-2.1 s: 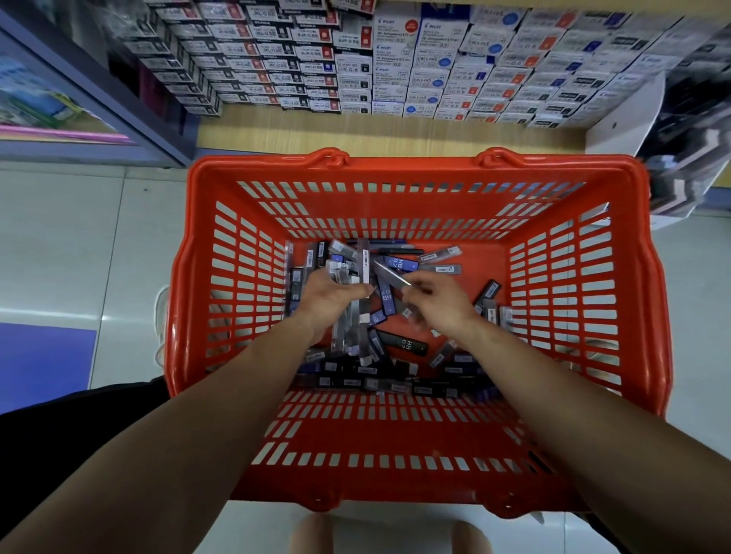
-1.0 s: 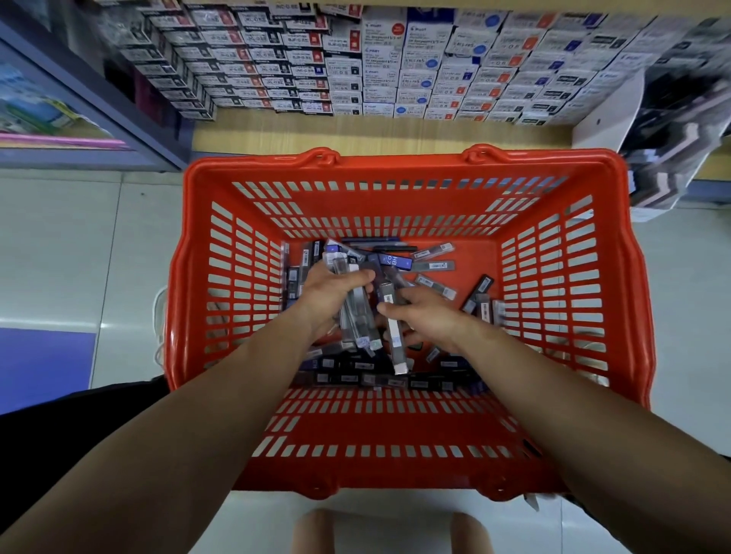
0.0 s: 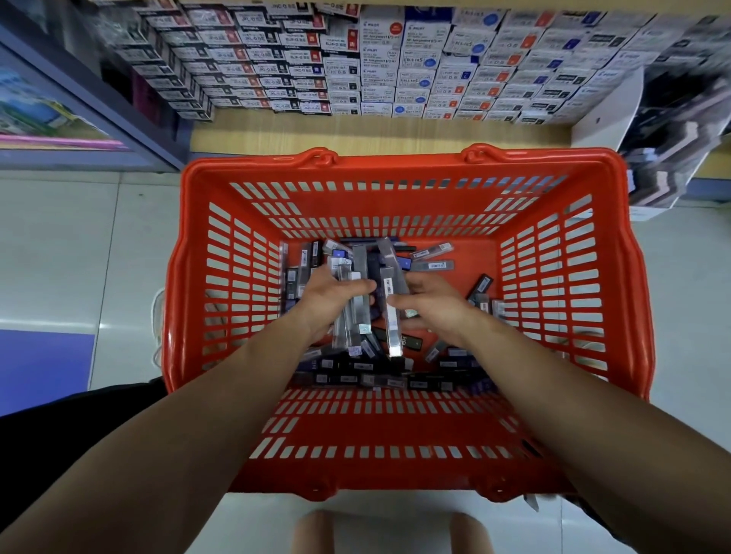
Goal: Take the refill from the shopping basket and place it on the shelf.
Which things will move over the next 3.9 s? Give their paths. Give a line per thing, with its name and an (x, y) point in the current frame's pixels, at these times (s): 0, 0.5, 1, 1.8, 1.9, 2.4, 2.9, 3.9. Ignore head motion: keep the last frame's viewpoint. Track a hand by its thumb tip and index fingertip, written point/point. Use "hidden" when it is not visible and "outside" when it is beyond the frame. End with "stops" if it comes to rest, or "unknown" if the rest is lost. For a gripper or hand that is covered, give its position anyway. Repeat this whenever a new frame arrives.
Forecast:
bunch of pencil lead refill cases: (351, 304) (358, 307) (348, 293) (205, 98) outside outside outside outside
clear refill case with pale cap: (392, 264) (387, 266) (412, 287) hidden hidden hidden outside hidden
clear refill case with pinkish label: (391, 313) (376, 314) (369, 306) (302, 218) (301, 155) outside outside outside
left hand: (380, 282)/(354, 270) (389, 286)/(362, 276) (376, 272)/(343, 255) unknown
right hand: (382, 298)/(381, 283) (377, 300)/(380, 285) (411, 282)/(412, 282) unknown

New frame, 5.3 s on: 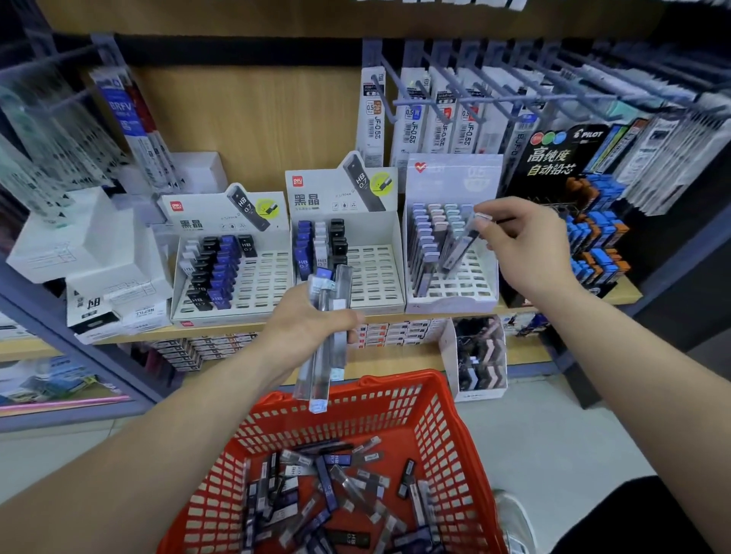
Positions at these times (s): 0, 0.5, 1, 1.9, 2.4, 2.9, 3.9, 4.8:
bunch of pencil lead refill cases: (323, 337) (324, 335) (315, 341) (307, 339) (285, 316) (291, 317) (325, 337) (326, 331)
clear refill case with pinkish label: (461, 243) (448, 251) (437, 253) hidden hidden hidden hidden hidden
clear refill case with pale green cap: hidden hidden hidden (356, 302) (354, 296) (351, 296) (466, 270) (464, 264)
left hand: (365, 318)/(352, 321) (359, 320)/(350, 328) (350, 321)/(340, 320) (353, 314)/(342, 303) (318, 288)/(307, 290) (328, 289)/(321, 288) (365, 313)/(356, 316) (365, 309)/(358, 312)
right hand: (478, 216)/(473, 209) (460, 237)/(453, 232) (444, 233)/(441, 228) (369, 260)/(362, 253) (375, 288)/(379, 289) (353, 303)/(349, 300) (483, 243)/(483, 237) (480, 246)/(479, 243)

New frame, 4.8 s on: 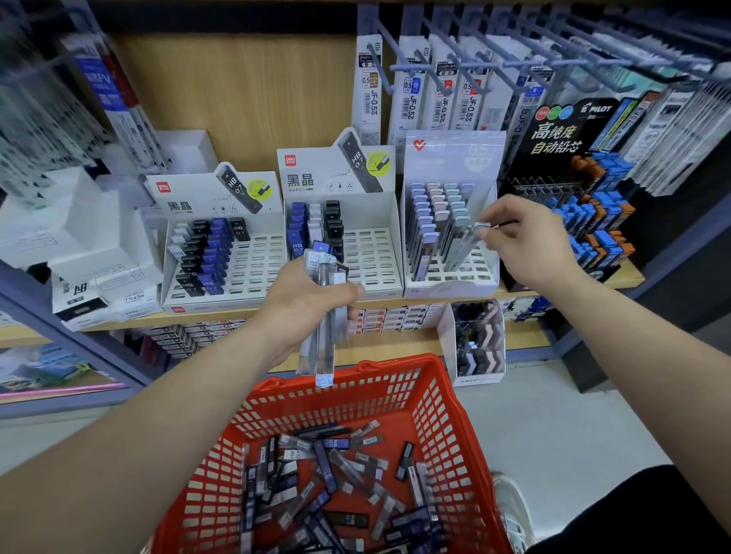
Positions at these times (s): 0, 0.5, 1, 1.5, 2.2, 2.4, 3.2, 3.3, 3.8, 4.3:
bunch of pencil lead refill cases: (322, 316) (315, 315) (286, 288) (231, 275) (308, 315) (320, 313) (318, 318) (318, 317) (334, 310) (361, 291)
clear refill case with blue cap: hidden hidden (303, 300) (280, 294) (357, 287) (368, 284) (366, 289) (367, 292) (469, 250) (495, 211)
left hand: (362, 293)/(355, 296) (355, 286)/(347, 284) (323, 248)/(317, 255) (272, 238)/(262, 233) (351, 295)/(337, 289) (356, 281)/(351, 282) (362, 303)/(352, 287) (363, 305)/(355, 289) (376, 290)/(358, 290) (403, 268)/(389, 264)
right hand: (482, 227)/(480, 224) (466, 228)/(465, 223) (312, 316)/(325, 326) (304, 332)/(312, 327) (365, 250)/(358, 238) (370, 245)/(357, 233) (366, 255)/(360, 232) (367, 256)/(365, 233) (480, 206)/(475, 198) (512, 193)/(510, 189)

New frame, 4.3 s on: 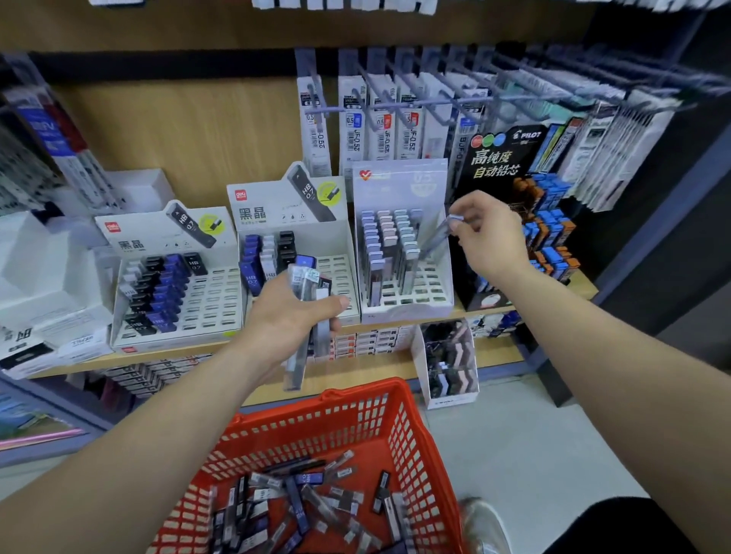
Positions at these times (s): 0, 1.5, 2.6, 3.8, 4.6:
bunch of pencil lead refill cases: (305, 322) (261, 317) (175, 356) (35, 399) outside
short white HB refill case: hidden hidden (218, 311) (173, 329) (117, 296)
clear refill case with light blue cap: hidden hidden (172, 366) (30, 409) outside
left hand: (346, 296)/(333, 294) (301, 276)/(294, 287) (218, 317)/(221, 311) (90, 351)/(81, 369) outside
right hand: (453, 218)/(451, 214) (333, 277)/(329, 272) (247, 313)/(236, 315) (174, 321)/(157, 296) (115, 291)/(106, 292)

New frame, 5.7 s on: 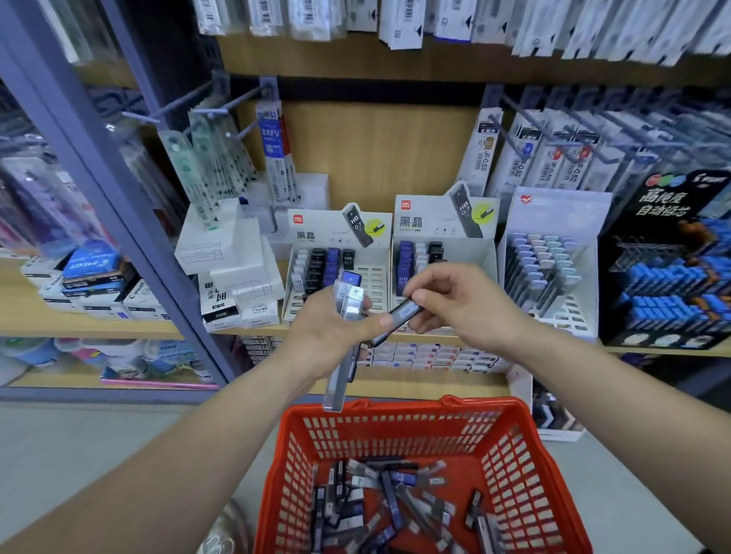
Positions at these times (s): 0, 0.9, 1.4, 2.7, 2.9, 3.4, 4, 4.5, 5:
bunch of pencil lead refill cases: (346, 339) (354, 333) (301, 317) (278, 304) (314, 310) (362, 346) (361, 343) (335, 346) (266, 334)
short black HB refill case: (394, 321) (404, 309) (384, 286) hidden hidden hidden hidden hidden hidden
short black HB refill case: hidden hidden hidden (300, 314) (335, 320) (399, 303) (414, 319) (405, 289) (351, 264)
clear refill case with light blue cap: (344, 348) (353, 340) (302, 325) (281, 312) (319, 316) (362, 355) (361, 352) (334, 355) (266, 342)
left hand: (391, 319)/(367, 309) (391, 311)/(376, 303) (334, 285)/(320, 289) (313, 263)/(298, 263) (349, 268)/(329, 269) (398, 312)/(390, 310) (390, 313)/(382, 310) (350, 324)/(358, 316) (281, 309)/(286, 300)
right hand: (415, 295)/(407, 299) (416, 323)/(416, 307) (383, 279)/(376, 261) (330, 282)/(326, 286) (337, 329)/(344, 320) (424, 301)/(415, 295) (415, 306)/(416, 304) (426, 283)/(412, 278) (357, 256)/(356, 251)

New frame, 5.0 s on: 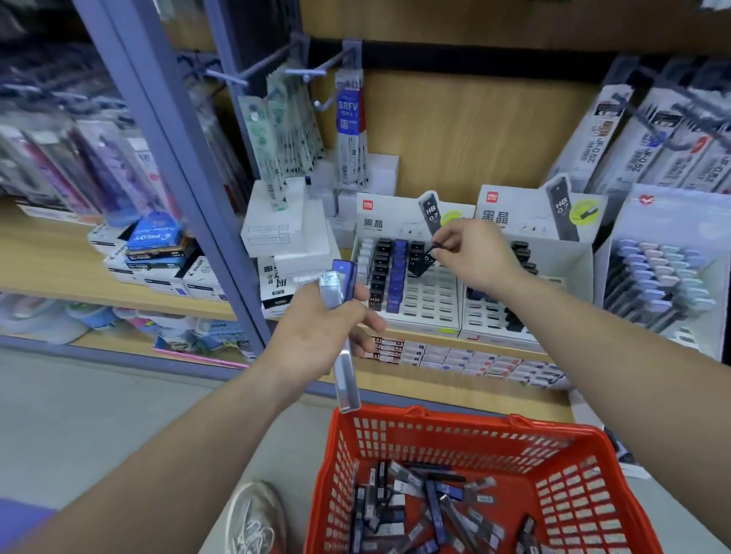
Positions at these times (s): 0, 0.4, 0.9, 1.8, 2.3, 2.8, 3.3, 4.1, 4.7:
bunch of pencil lead refill cases: (342, 335) (334, 326) (335, 327) (502, 314) (514, 300) (505, 301) (490, 335) (545, 373) (544, 371)
clear refill case with light blue cap: (340, 344) (334, 334) (334, 336) (514, 357) (546, 323) (553, 323) (576, 369) outside (730, 331)
left hand: (358, 308)/(365, 298) (352, 295)/(357, 288) (356, 292)/(360, 290) (542, 293)/(539, 311) (595, 296)/(549, 311) (575, 306)/(538, 314) (537, 324)/(522, 321) (591, 359)/(573, 365) (571, 358)/(567, 355)
right hand: (433, 252)/(432, 247) (424, 257)/(422, 251) (419, 260)/(417, 255) (513, 397)/(522, 398) (581, 352)/(574, 354) (578, 321)/(562, 349) (568, 388)/(555, 306) outside outside

